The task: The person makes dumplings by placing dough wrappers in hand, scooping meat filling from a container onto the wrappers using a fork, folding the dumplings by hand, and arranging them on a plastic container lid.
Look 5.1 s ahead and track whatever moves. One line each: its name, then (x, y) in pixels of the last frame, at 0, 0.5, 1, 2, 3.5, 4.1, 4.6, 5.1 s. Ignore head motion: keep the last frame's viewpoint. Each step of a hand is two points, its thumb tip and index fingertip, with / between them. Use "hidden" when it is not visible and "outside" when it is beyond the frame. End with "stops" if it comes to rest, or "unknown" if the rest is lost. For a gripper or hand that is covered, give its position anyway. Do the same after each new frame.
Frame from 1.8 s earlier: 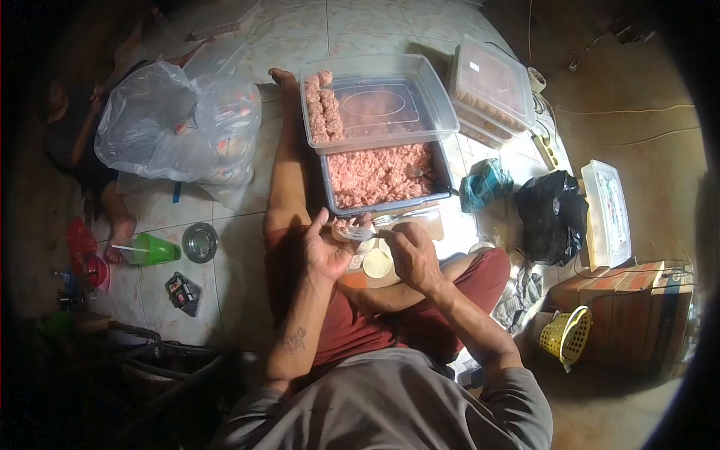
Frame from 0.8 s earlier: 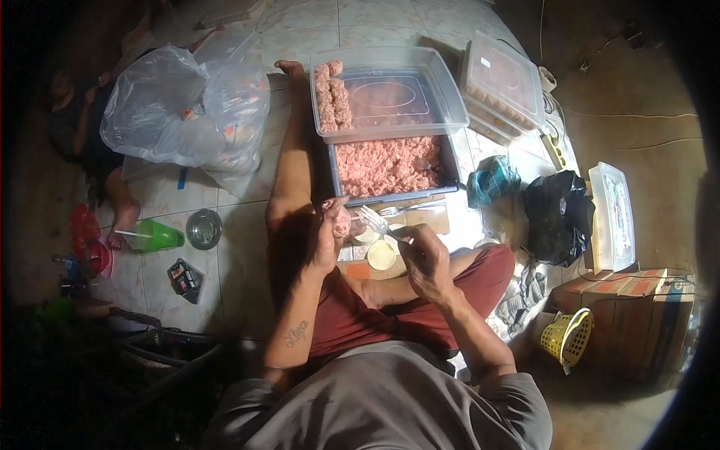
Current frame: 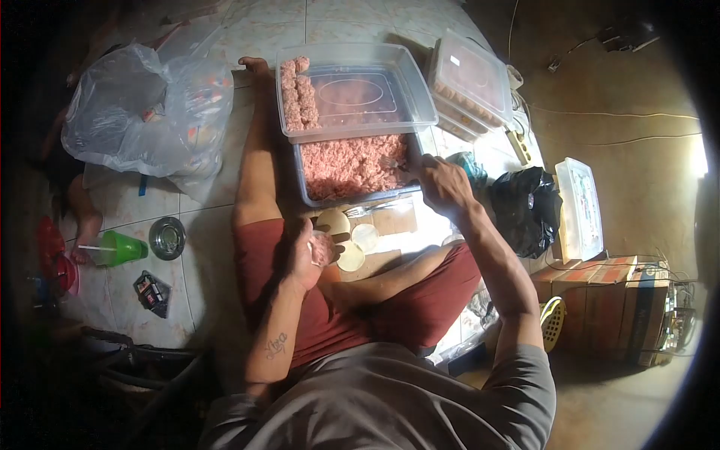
metal fork: (405, 168) (350, 218) (364, 214) (346, 238) (361, 243) (357, 236) (335, 179) (336, 181)
meat-filled dumpling: (318, 249) (326, 231) (339, 239) (308, 222) (291, 232) (289, 232) (306, 249) (304, 237)
left hand: (300, 220)/(327, 237) (287, 194)/(344, 203) (317, 205)/(342, 201) (344, 232)/(321, 220) (331, 241)/(304, 212) (330, 249)/(302, 214) (335, 270)/(321, 253) (336, 252)/(316, 218)
right hand: (425, 175)/(413, 173) (371, 225)/(356, 219) (360, 234)/(362, 228) (354, 249)/(347, 252) (366, 261)/(356, 260) (373, 247)/(365, 240) (357, 170)/(358, 173) (360, 174)/(358, 177)

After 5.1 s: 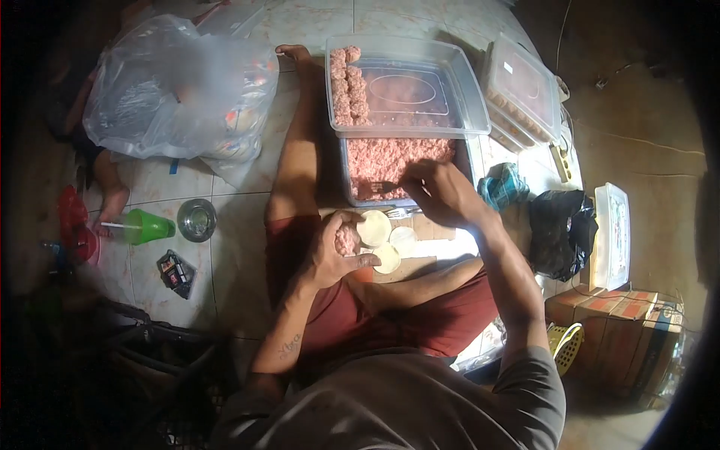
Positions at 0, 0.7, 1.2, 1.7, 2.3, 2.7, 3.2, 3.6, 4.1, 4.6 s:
metal fork: (387, 187) (399, 237) (440, 185) (392, 230) (413, 219) (414, 189) (433, 200) (439, 195) (439, 188) (394, 245)
meat-filled dumpling: (347, 240) (350, 220) (366, 228) (367, 219) (360, 221) (366, 222) (355, 208) (366, 229) (369, 241) (364, 237)
left hand: (378, 259)/(361, 221) (380, 243)/(370, 212) (393, 246)/(382, 219) (391, 239)/(375, 226) (391, 238)/(382, 225) (368, 215)/(404, 191) (375, 230)/(391, 180) (390, 255)/(399, 200) (406, 281)/(398, 209) (398, 260)/(386, 236)
right hand: (413, 182)/(410, 185) (436, 251)/(429, 245) (460, 195)/(454, 190) (421, 247)/(415, 239) (436, 244)/(437, 240) (428, 210)/(432, 205) (445, 229)/(449, 227) (434, 215)/(435, 214) (450, 213)/(450, 212) (424, 266)/(423, 261)

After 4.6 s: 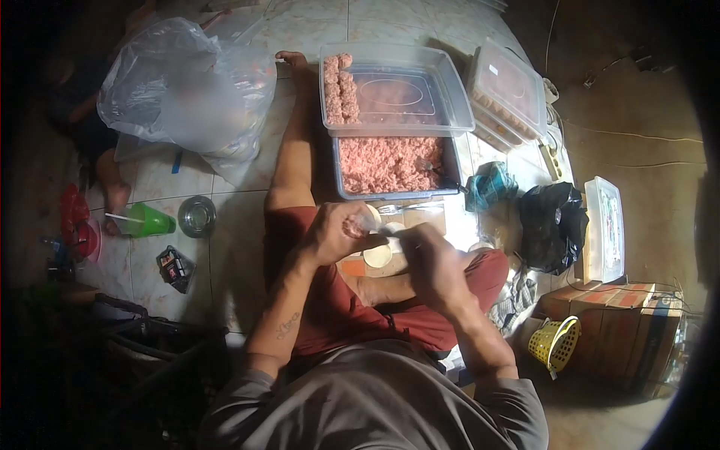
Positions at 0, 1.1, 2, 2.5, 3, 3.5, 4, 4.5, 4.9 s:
metal fork: (380, 228) hidden (384, 153) (388, 175) (412, 160) (458, 186) (403, 219) (413, 222) (405, 221)
meat-filled dumpling: (354, 226) (363, 180) (345, 70) stops
round dumpling wrapper: (377, 255) (377, 255) (377, 255) (377, 255) (382, 253) (378, 244) (352, 233) (365, 221) (367, 223)
left hand: (384, 242)/(373, 220) (378, 179)/(369, 155) (309, 152)/(315, 156) (348, 180)/(351, 185) (381, 252)/(381, 246) (385, 260)/(385, 255) (343, 222)/(358, 221) (361, 216)/(356, 217) (367, 219)/(350, 208)
right hand: (408, 244)/(407, 240) (377, 173)/(379, 154) (360, 68)/(363, 53) (403, 169)/(398, 163) (410, 161)/(409, 159) (490, 191)/(459, 176) (401, 230)/(409, 213) (418, 234)/(423, 227) (413, 230)/(416, 225)

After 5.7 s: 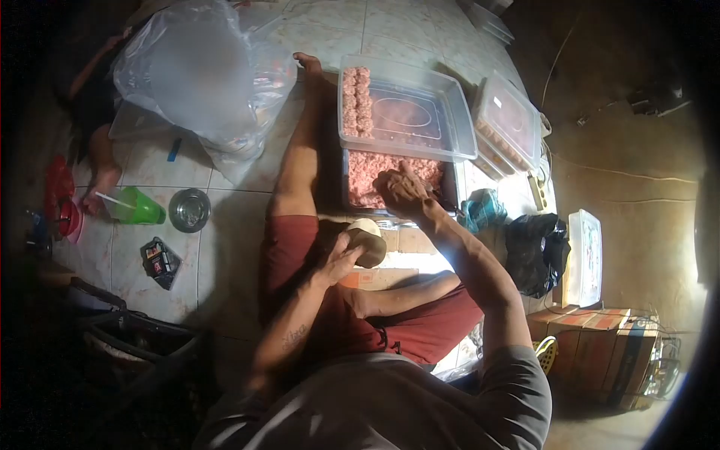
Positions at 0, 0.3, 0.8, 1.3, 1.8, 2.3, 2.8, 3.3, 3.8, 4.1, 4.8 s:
metal fork: (384, 207) (375, 193) (379, 188) (403, 221) (417, 229) (410, 227) (401, 225) (412, 198) (410, 214) (420, 200) (413, 228)
round dumpling wrapper: (362, 232) (363, 232) (366, 240) (385, 206) (361, 224) (361, 218) (359, 206) (366, 204) (387, 205) (394, 194) (369, 207)
left hand: (368, 245)/(374, 234) (369, 245)/(371, 232) (366, 230)/(375, 230) (355, 176)/(399, 179) (342, 191)/(375, 208) (338, 191)/(374, 201) (333, 191)/(365, 183) (357, 194)/(362, 183) (366, 181)/(401, 181) (355, 176)/(401, 171) (338, 182)/(374, 192)
right hand: (387, 187)/(384, 183) (397, 187)/(393, 187) (396, 189)/(392, 190) (406, 233)/(401, 221) (418, 248)/(411, 240) (430, 247)/(429, 232) (413, 247)/(413, 245) (414, 222)/(417, 217) (422, 238)/(421, 227) (424, 230)/(426, 223) (419, 242)/(416, 238)

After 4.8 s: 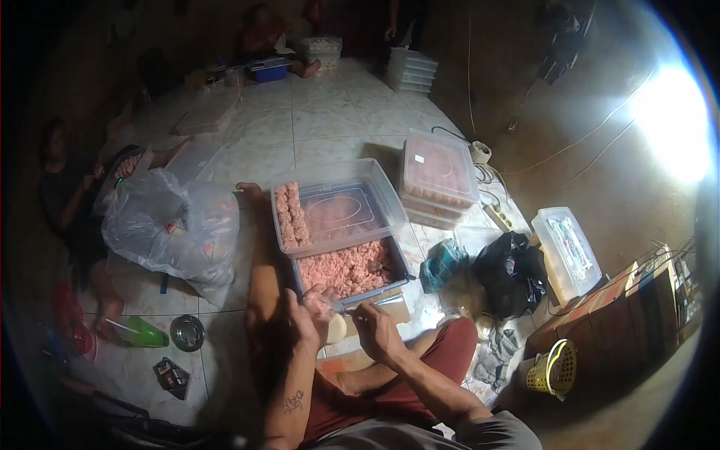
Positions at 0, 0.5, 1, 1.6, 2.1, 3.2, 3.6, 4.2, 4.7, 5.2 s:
metal fork: (344, 309) (341, 306) (331, 307) (341, 304) (339, 310) (369, 294) (368, 296) (378, 288) (366, 302) (374, 298)
round dumpling wrapper: (318, 301) (324, 314) (322, 315) (324, 312) (314, 306) (321, 294) (318, 296) (332, 309) (320, 305) (325, 307)
left hand: (285, 289)/(320, 288) (292, 290)/(337, 293) (300, 285)/(330, 297) (306, 280)/(340, 296) (286, 290)/(314, 286) (343, 295)/(335, 290) (342, 303)/(330, 301) (359, 324)/(347, 312) (330, 311)/(336, 306) (349, 313)/(344, 303)
right hand: (360, 318)/(357, 316) (360, 315)/(352, 311) (353, 310)/(352, 307) (358, 306)/(359, 305) (350, 315)/(356, 314) (369, 303)/(362, 306) (373, 311)/(364, 312) (371, 306)/(361, 303) (359, 311)/(360, 303) (366, 298)/(361, 304)

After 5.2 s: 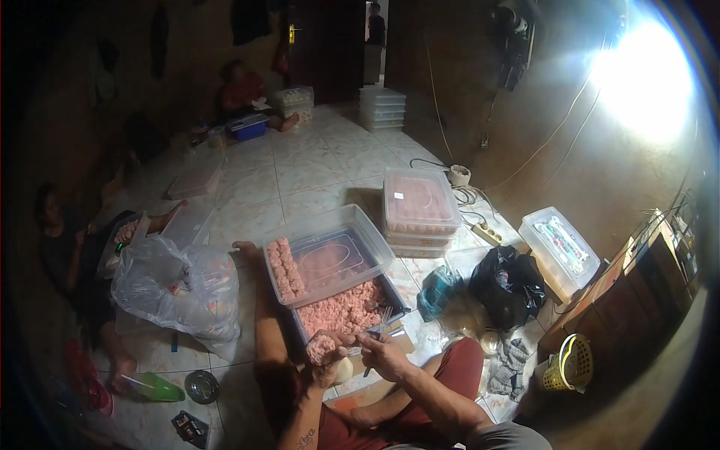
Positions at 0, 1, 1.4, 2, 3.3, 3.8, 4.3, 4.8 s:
metal fork: (369, 334) (371, 313) (366, 326) (358, 346) (368, 332) (355, 340) (344, 349) (336, 329)
round dumpling wrapper: (323, 348) (316, 347) (328, 350) (314, 342) (309, 341) (325, 346) (318, 348) (315, 346)
left hand: (345, 350)/(341, 342) (343, 351)/(327, 341) (356, 354)/(340, 343) (343, 345)/(321, 330) (335, 345)/(320, 336) (350, 349)/(337, 337) (338, 356)/(326, 339) (333, 349)/(318, 336)
right hand: (361, 335)/(358, 341) (369, 324)/(369, 325) (355, 362)/(349, 356) (368, 357)/(361, 358) (383, 347)/(384, 340) (381, 349)/(378, 339) (373, 352)/(367, 348) (355, 342)/(353, 337)

